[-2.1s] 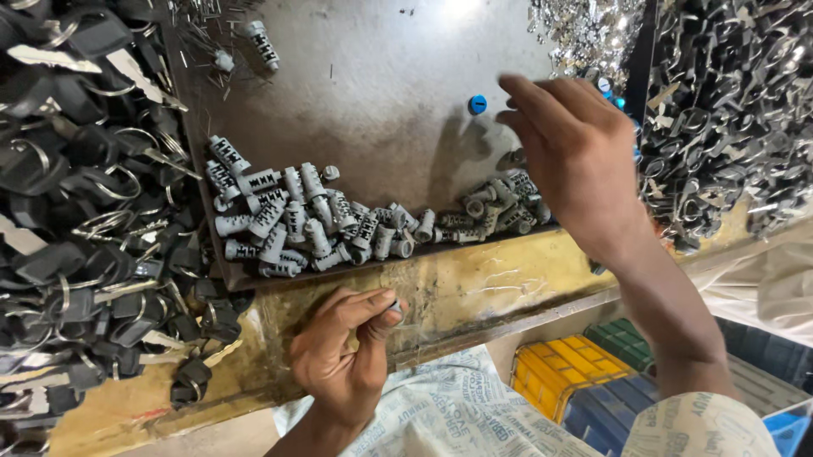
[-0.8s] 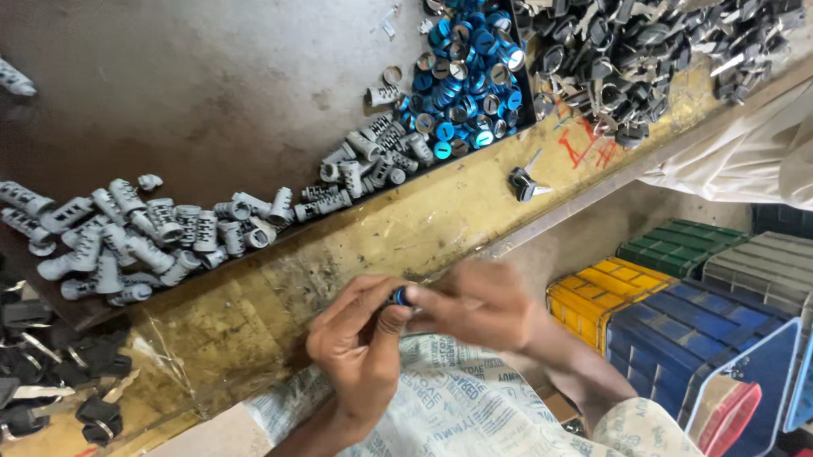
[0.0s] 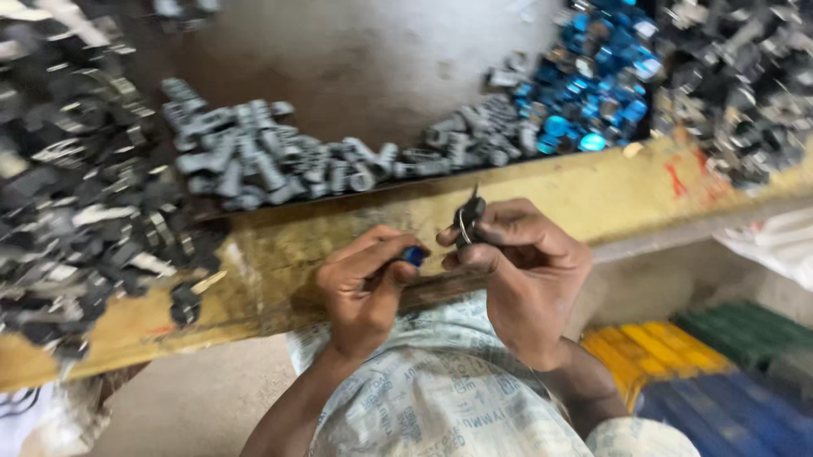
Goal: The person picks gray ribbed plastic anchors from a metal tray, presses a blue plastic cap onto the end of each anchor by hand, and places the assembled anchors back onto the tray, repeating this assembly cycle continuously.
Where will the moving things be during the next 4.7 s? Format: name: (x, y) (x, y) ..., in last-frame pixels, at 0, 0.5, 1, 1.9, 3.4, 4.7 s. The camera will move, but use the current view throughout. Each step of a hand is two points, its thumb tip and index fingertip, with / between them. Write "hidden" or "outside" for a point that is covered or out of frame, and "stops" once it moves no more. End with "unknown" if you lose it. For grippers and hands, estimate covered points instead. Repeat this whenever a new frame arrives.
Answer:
gray ribbed cylinder: (405, 259) (404, 256) hidden hidden (382, 220) (376, 218)
blue slotted cap: (414, 256) (411, 252) (419, 263) hidden (397, 221) (399, 221)
black-headed keys on a ring: (469, 218) (428, 235) (435, 244) (418, 249) (416, 217) (418, 218)
smartphone: hidden (38, 57) (38, 57) outside outside outside
left hand: (417, 265)/(421, 244) (411, 256)/(422, 246) (411, 255)/(422, 236) (398, 210)/(401, 180) (383, 243)/(374, 216) (360, 254)/(372, 257)
right hand: (471, 247)/(487, 239) (432, 244)/(458, 253) (436, 249)/(451, 265) outside (473, 118)/(465, 113) (427, 149)/(422, 154)

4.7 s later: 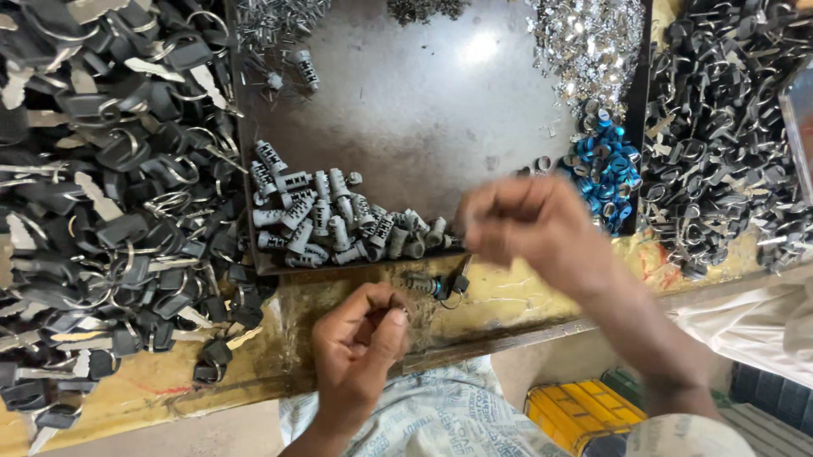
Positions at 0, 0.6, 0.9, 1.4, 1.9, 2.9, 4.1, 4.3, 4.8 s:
tiny metal insert: (404, 311) (434, 312) (430, 299) (397, 293) (392, 286) (385, 282) (420, 316) (408, 299) (361, 304)
left hand: (400, 315)/(408, 319) (424, 316)/(424, 318) (424, 305)/(421, 302) (400, 296)/(403, 290) (389, 293)/(389, 285) (384, 291)/(387, 284) (406, 316)/(424, 313) (404, 310)/(412, 299) (354, 312)/(367, 308)
right hand: (474, 229)/(469, 232) (450, 306)/(440, 305) (440, 302)/(445, 300) (378, 93)/(379, 82) (378, 96)/(375, 81) (379, 91)/(373, 78) (438, 314)/(449, 307) (426, 319)/(430, 290) (392, 174)/(396, 183)

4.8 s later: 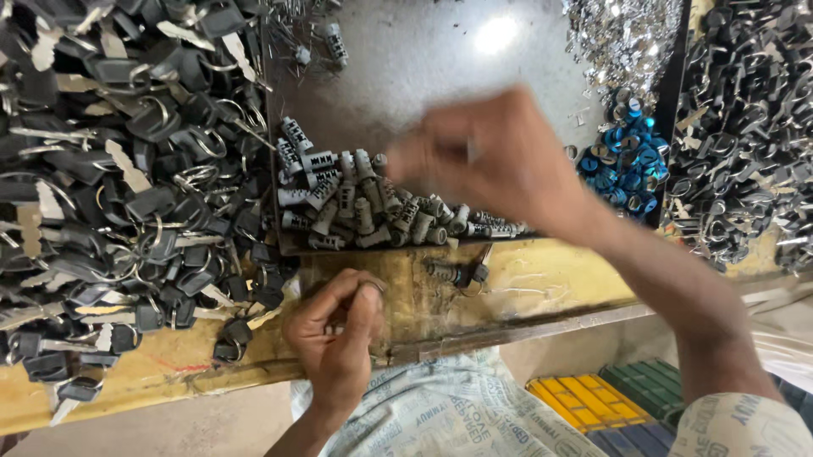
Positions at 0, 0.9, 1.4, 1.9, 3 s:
gray ribbed cylinder: (335, 43) (462, 300) (453, 301) (456, 302) (401, 294)
tiny metal insert: (377, 287) (447, 292) hidden hidden hidden
left hand: (371, 295)/(383, 291) (435, 297)/(442, 317) (439, 300)/(436, 307) (470, 304)/(449, 288) (399, 295)/(390, 282)
right hand: (416, 155)/(418, 165) (468, 304)/(463, 274) (461, 306)/(464, 279) (462, 314)/(470, 288) (546, 134)/(545, 124)

